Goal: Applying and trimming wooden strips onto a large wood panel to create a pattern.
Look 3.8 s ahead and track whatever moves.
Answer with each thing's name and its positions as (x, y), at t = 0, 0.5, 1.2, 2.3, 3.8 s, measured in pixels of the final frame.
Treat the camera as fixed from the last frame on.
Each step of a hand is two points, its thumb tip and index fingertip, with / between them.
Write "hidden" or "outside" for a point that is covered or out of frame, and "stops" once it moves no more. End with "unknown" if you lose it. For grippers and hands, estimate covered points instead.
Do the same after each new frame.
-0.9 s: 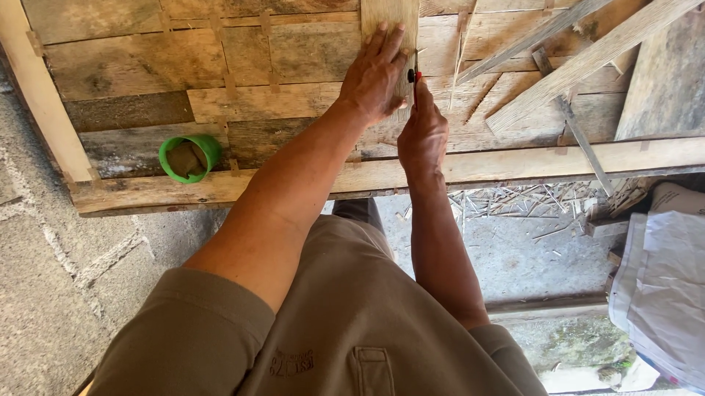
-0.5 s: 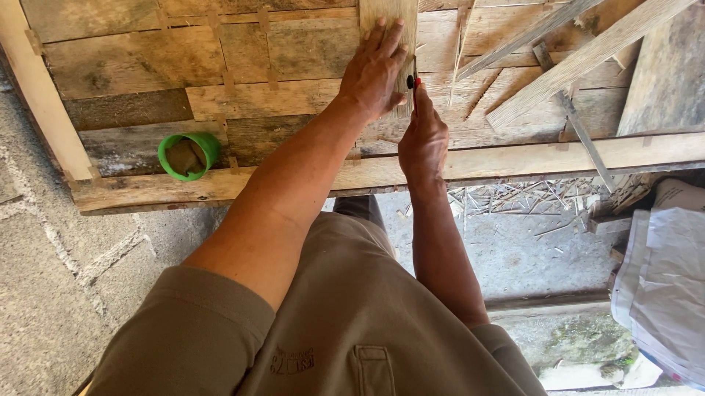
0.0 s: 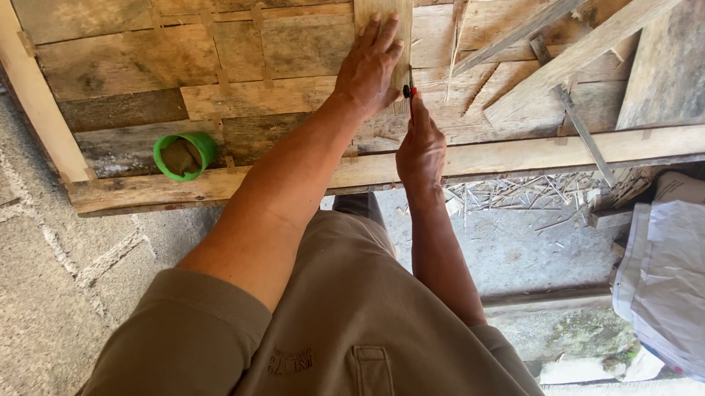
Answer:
red utility knife: (411, 93) (412, 104) (413, 114) (418, 149) (414, 20)
right hand: (413, 119)/(416, 94) (415, 128)/(416, 108) (418, 137)/(417, 116) (419, 168)/(424, 147) (419, 37)/(421, 12)

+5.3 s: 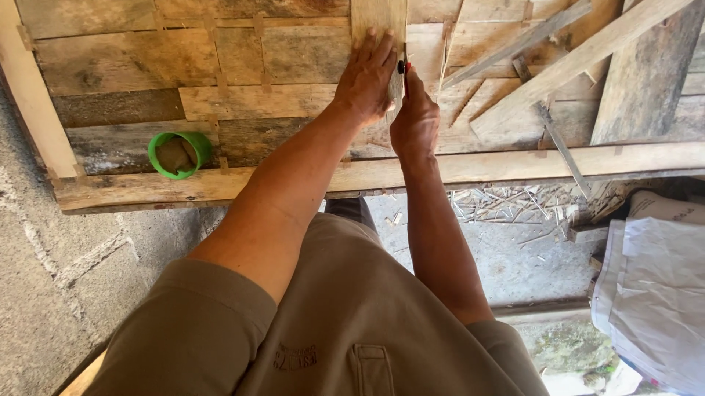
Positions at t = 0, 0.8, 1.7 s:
red utility knife: (405, 69) (401, 124) (413, 29)
right hand: (411, 94)/(411, 67) (404, 149)/(407, 124) (414, 38)/(417, 12)

